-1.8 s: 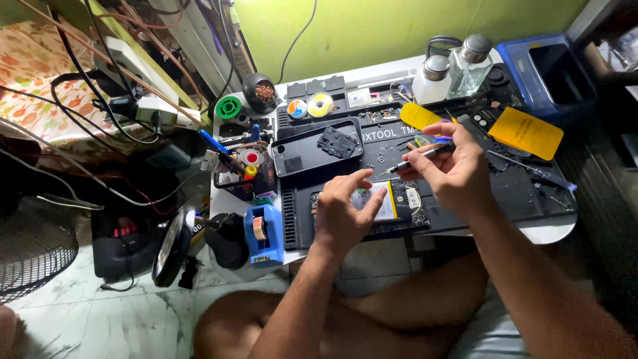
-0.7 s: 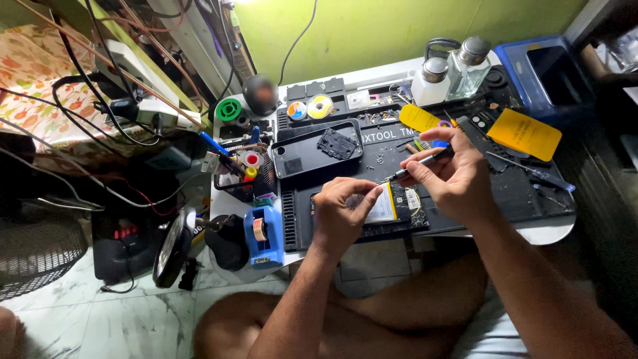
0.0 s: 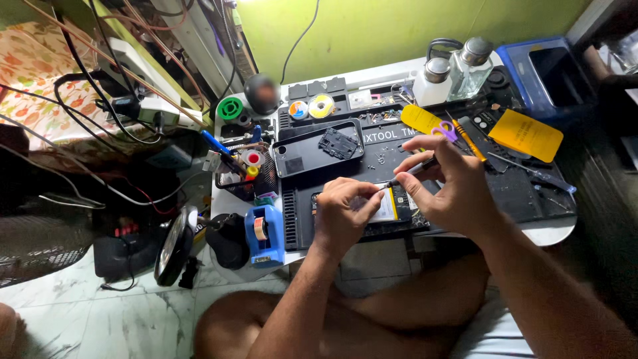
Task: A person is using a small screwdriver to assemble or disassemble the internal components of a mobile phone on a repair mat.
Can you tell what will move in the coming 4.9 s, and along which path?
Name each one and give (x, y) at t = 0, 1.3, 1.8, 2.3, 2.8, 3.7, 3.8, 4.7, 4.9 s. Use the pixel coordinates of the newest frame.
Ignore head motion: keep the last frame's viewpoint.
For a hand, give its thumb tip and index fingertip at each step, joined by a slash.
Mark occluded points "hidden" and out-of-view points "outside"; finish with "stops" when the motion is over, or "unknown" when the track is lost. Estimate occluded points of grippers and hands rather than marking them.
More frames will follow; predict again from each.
small black and silver precision screwdriver: (415, 171) (437, 176) (425, 184) (420, 180) (423, 182) (420, 180) (421, 184) (422, 184) (421, 178)
right hand: (399, 179)/(405, 149) (423, 184)/(421, 154) (416, 189)/(408, 164) (413, 191)/(407, 171) (414, 194)/(408, 174) (410, 190)/(409, 170) (409, 193)/(400, 164) (411, 193)/(401, 167) (412, 189)/(404, 165)

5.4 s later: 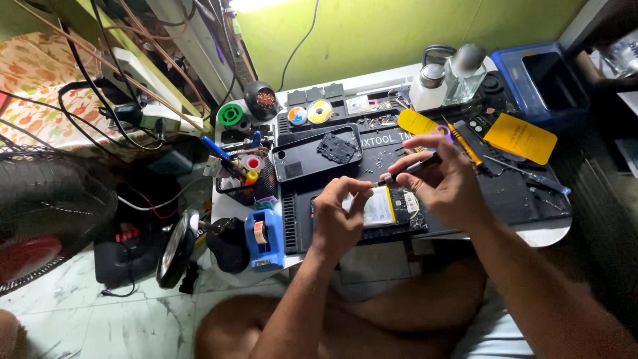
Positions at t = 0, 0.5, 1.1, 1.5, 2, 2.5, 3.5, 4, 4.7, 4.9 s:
small black and silver precision screwdriver: (411, 169) (414, 170) (412, 173) (413, 174) (413, 175) (433, 166) (420, 174) (422, 174) (415, 178) (415, 179)
left hand: (370, 190)/(372, 188) (372, 187)/(370, 188) (377, 191)/(373, 191) (379, 192)/(376, 191) (382, 194)/(379, 190) (389, 211)/(394, 201) stops
right hand: (397, 179)/(403, 148) (399, 172)/(413, 143) (394, 181)/(403, 150) (396, 179)/(400, 150) (398, 180)/(400, 149) (419, 170)/(419, 140) (409, 181)/(404, 163) (408, 185)/(407, 169) (403, 188)/(393, 158) (403, 181)/(405, 165)

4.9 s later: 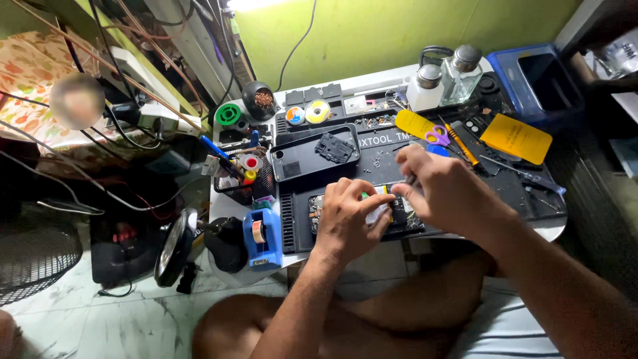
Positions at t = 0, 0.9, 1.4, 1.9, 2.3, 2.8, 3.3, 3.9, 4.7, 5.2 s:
small black and silver precision screwdriver: (411, 178) (410, 177) (415, 175) (413, 150) (406, 152) (406, 163) (411, 166) (422, 178) (416, 179) (415, 181)
left hand: (389, 210)/(390, 202) (390, 211)/(391, 201) (389, 212)/(389, 201) (381, 201)/(378, 204) (382, 198)/(369, 212) (377, 191)/(369, 173) (376, 190)/(371, 186) (382, 195)/(372, 193) (380, 197)/(374, 194) (379, 199)/(374, 198)
right hand: (399, 181)/(401, 165) (398, 190)/(394, 164) (402, 181)/(405, 161) (398, 157)/(406, 133) (390, 158)/(397, 137) (400, 160)/(409, 140) (401, 164)/(412, 147) (413, 174)/(433, 151) (408, 179)/(424, 154) (405, 181)/(421, 156)

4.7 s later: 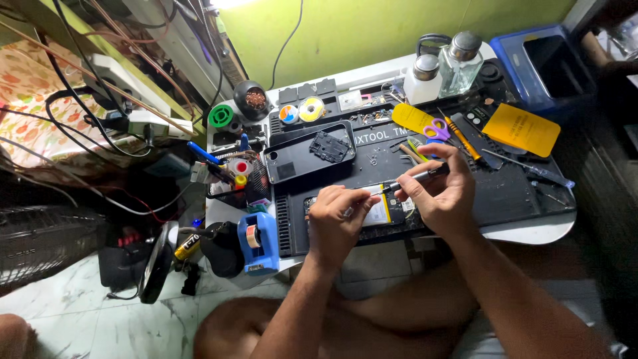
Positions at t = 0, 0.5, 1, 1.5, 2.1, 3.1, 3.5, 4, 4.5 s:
small black and silver precision screwdriver: (413, 178) (411, 181) (429, 164) (417, 164) (404, 165) (407, 159) (400, 165) stops
right hand: (403, 178)/(420, 152) (400, 180)/(417, 153) (412, 168)/(424, 133) (404, 169)/(400, 136) (395, 171)/(390, 146) (396, 171)/(396, 152) (386, 170)/(393, 152) (391, 165)/(399, 155) (386, 172)/(389, 160)

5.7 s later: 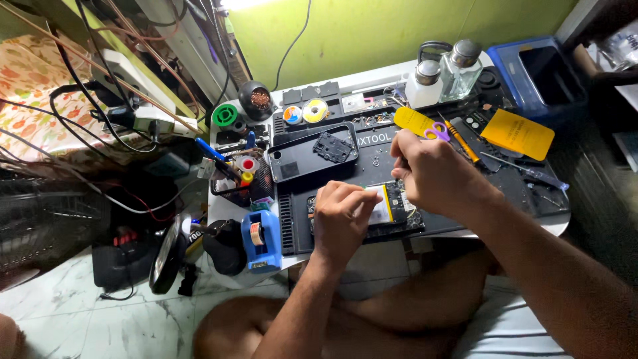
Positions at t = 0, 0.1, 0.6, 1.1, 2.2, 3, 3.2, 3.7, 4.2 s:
small black and silver precision screwdriver: (405, 166) (405, 165) (423, 159) (412, 175) (430, 182) (416, 204) stops
left hand: (378, 195)/(378, 193) (381, 197)/(378, 196) (381, 201)/(375, 200) (383, 199)/(375, 197) (389, 207)/(380, 190) (389, 207)/(381, 199) (392, 212)/(381, 198) (399, 224)/(386, 199) (402, 225)/(399, 221)
right hand: (395, 171)/(396, 159) (395, 166)/(399, 158) (408, 165)/(412, 141) (395, 181)/(403, 159) (410, 188)/(413, 162) (406, 210)/(395, 185) (409, 209)/(400, 191) (410, 213)/(402, 198) (406, 211)/(403, 204)

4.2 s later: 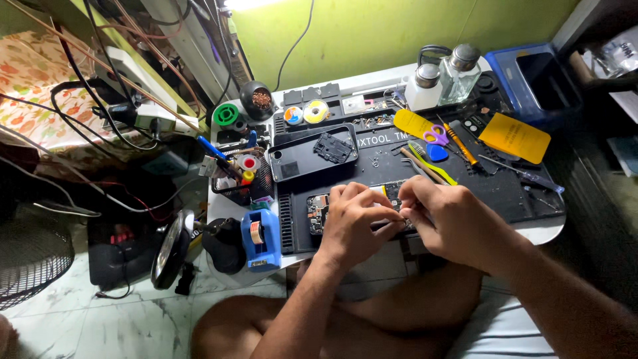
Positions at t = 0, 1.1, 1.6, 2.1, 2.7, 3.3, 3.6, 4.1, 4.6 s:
small black and silver precision screwdriver: (416, 206) (414, 206) (417, 206) (419, 205) (419, 206) (417, 208) (421, 205) (418, 155) (405, 158)
left hand: (400, 225)/(398, 221) (399, 224)/(397, 220) (403, 228)/(394, 220) (396, 227)/(381, 230) (397, 227)/(381, 231) (397, 226)/(383, 231) (399, 226)/(386, 226) (398, 226)/(398, 218) (375, 197)/(375, 185)
right hand: (404, 211)/(402, 204) (405, 209)/(405, 197) (402, 211)/(402, 200) (406, 203)/(409, 197) (406, 213)/(403, 203) (404, 214)/(410, 210) (409, 207)/(416, 198) (407, 154)/(426, 134) (391, 159)/(407, 140)

